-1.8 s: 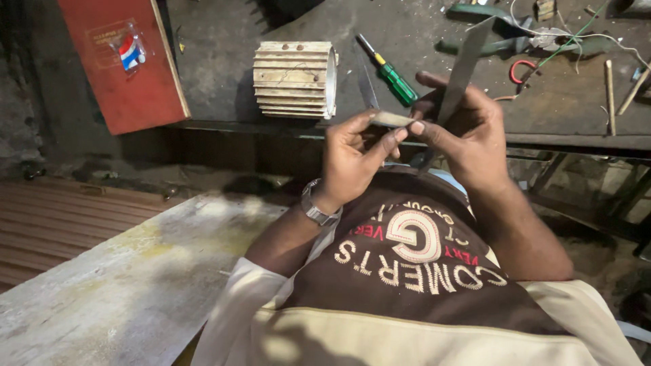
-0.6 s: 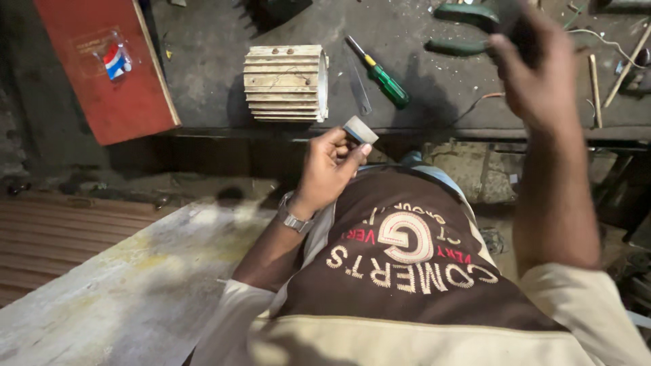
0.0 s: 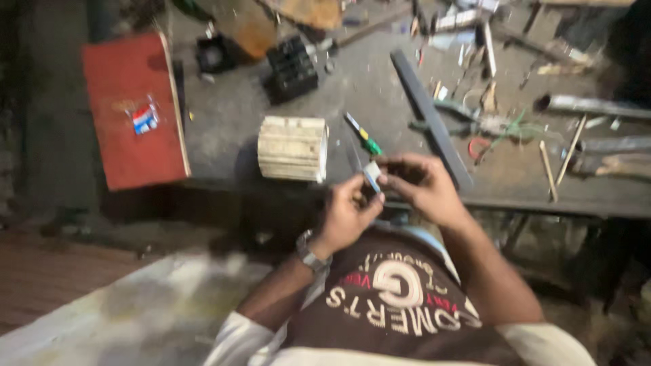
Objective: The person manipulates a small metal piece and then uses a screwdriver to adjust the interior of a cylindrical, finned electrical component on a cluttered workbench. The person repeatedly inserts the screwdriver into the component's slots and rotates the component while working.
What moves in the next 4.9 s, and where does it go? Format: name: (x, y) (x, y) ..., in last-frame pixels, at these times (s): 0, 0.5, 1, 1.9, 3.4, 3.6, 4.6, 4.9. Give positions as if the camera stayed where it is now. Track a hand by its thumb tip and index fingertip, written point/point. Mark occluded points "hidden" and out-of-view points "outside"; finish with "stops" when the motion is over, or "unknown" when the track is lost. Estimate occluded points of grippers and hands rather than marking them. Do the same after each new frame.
cream finned motor stator housing: (292, 148) (292, 148) (292, 148) (320, 127) (315, 140) (320, 140) (304, 135) (306, 134)
small gray folded strip: (372, 177) (383, 181) (373, 191) (382, 149) hidden hidden hidden hidden
left hand: (383, 199)/(381, 186) (370, 191)/(367, 182) (370, 190)/(369, 179) (326, 115)/(317, 107) (328, 109)/(321, 105) (335, 104)/(330, 98) (282, 106)/(285, 109) (288, 107)/(292, 105)
right hand: (384, 183)/(377, 166) (405, 178)/(392, 176) (386, 190)/(382, 184) (379, 153)/(378, 141) (326, 146)/(329, 132) (327, 153)/(326, 133) (326, 142)/(322, 131) (330, 139)/(326, 126)

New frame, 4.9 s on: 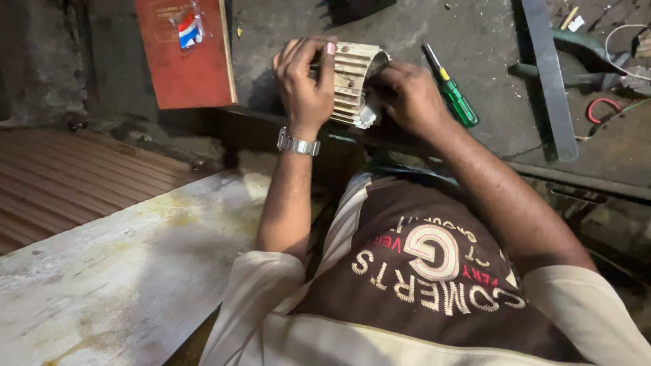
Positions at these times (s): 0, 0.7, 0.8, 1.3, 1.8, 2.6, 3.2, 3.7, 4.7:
cream finned motor stator housing: (348, 83) (348, 83) (349, 83) (347, 85) (339, 85) (366, 91) (391, 112) (378, 113) (361, 123)
left hand: (328, 48)/(333, 45) (323, 47)/(329, 48) (322, 45)/(328, 48) (317, 48)/(325, 48) (305, 46)/(314, 48) (353, 61)/(350, 53) (344, 99)/(334, 49) (333, 102)/(341, 92) (337, 116)/(330, 101)
right hand: (378, 94)/(375, 76) (380, 102)/(385, 75) (381, 98)/(383, 81) (381, 101)/(379, 83) (373, 105)/(368, 88) (392, 98)/(385, 87) (453, 112)/(428, 90) (426, 113)/(407, 95) (401, 121)/(390, 102)

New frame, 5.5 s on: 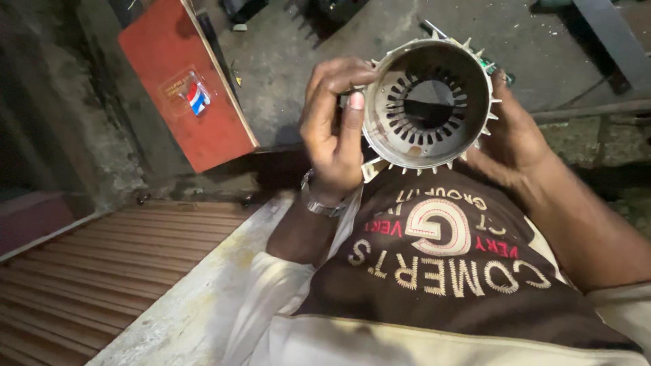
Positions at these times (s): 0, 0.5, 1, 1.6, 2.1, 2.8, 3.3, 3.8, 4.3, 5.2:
cream finned motor stator housing: (429, 104) (420, 105) (427, 92) (371, 72) (356, 69) (373, 70) (379, 68) (383, 70) (381, 70) (385, 75)
left hand: (359, 95)/(371, 82) (353, 94)/(361, 89) (353, 88)/(356, 59) (374, 118)/(383, 45) (360, 107)/(325, 42) (374, 118)/(353, 40) (380, 115)/(376, 39) (384, 122)/(381, 43) (384, 120)/(379, 43) (394, 116)/(407, 44)
right hand: (505, 79)/(454, 92) (506, 90)/(442, 83) (466, 89)/(453, 71) (426, 108)/(417, 51) (416, 89)/(414, 65) (406, 70)/(411, 63) (411, 68)/(416, 61) (415, 70)/(417, 64) (409, 74)/(420, 67) (423, 69)/(418, 63)

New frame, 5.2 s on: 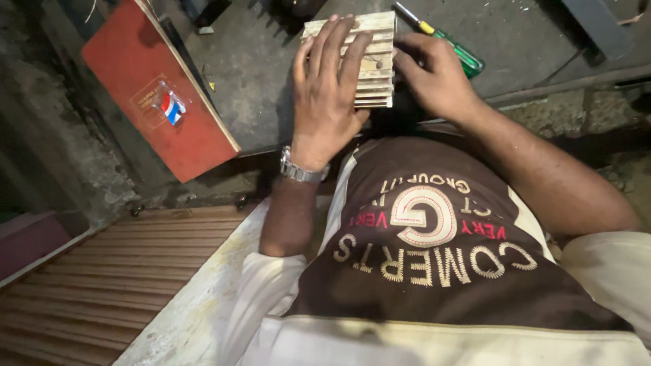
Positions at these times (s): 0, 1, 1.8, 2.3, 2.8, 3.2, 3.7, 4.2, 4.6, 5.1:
cream finned motor stator housing: (352, 61) (341, 61) stops
left hand: (368, 102)/(367, 28) (322, 63)/(326, 47) (317, 61)/(315, 42) (323, 65)/(319, 46) (326, 63)/(328, 48) (319, 60)/(309, 40) (317, 58)/(309, 37) (319, 56)/(308, 33) (315, 52)/(310, 32) (314, 55)/(309, 34)
right hand: (390, 51)/(385, 45) (412, 83)/(395, 41) (399, 51)/(398, 37) (397, 53)/(407, 41) (399, 54)/(412, 38) (403, 52)/(412, 38) (406, 66)/(413, 46) (406, 65)/(409, 46) (406, 59)/(411, 42) (400, 54)/(411, 42)

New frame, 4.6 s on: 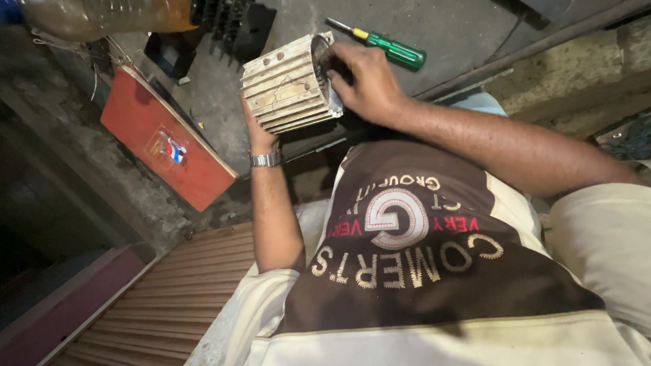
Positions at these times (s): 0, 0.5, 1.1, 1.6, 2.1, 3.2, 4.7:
cream finned motor stator housing: (291, 83) (290, 84) (291, 85) (311, 83) (355, 64) (355, 62) (282, 95)
left hand: (262, 82)/(256, 65) (262, 85)/(256, 66) (245, 95)/(253, 76) (267, 91)/(248, 72) (310, 75)/(294, 43) (321, 70)/(316, 62) (306, 132)/(248, 77)
right hand: (329, 75)/(328, 59) (326, 70)/(331, 58) (329, 77)/(330, 53) (345, 58)/(343, 42) (402, 14)/(367, 26) (396, 16)/(358, 22) (424, 38)/(415, 28)

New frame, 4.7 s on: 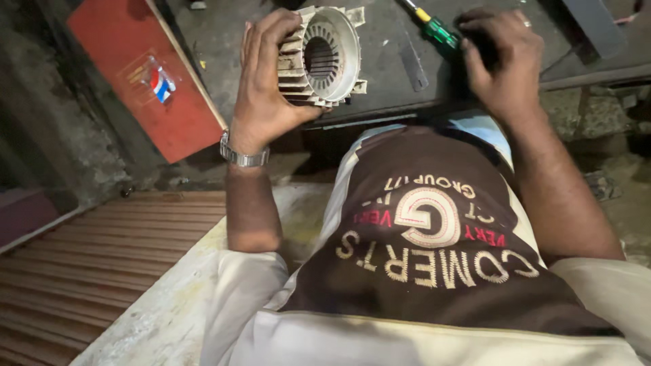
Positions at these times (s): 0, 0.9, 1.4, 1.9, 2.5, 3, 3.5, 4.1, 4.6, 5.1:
cream finned motor stator housing: (319, 57) (278, 62) (283, 54) (347, 5) hidden hidden hidden hidden hidden outside
green-handled screwdriver: (431, 25) (431, 25) (429, 19) outside hidden hidden hidden hidden outside hidden
roll of gray insulation paper: hidden hidden hidden hidden hidden hidden hidden (498, 280) (551, 205) outside
left hand: (327, 105)/(293, 23) (301, 105)/(242, 30) (318, 111)/(259, 13) (374, 61)/outside (464, 274)/(428, 292) outside unknown
right hand: (473, 45)/(469, 32) (485, 42)/(473, 30) (469, 45)/(474, 22) outside (450, 207)/(446, 201) (425, 288)/(417, 283) (446, 300)/(438, 298) (463, 203)/(449, 198) outside outside

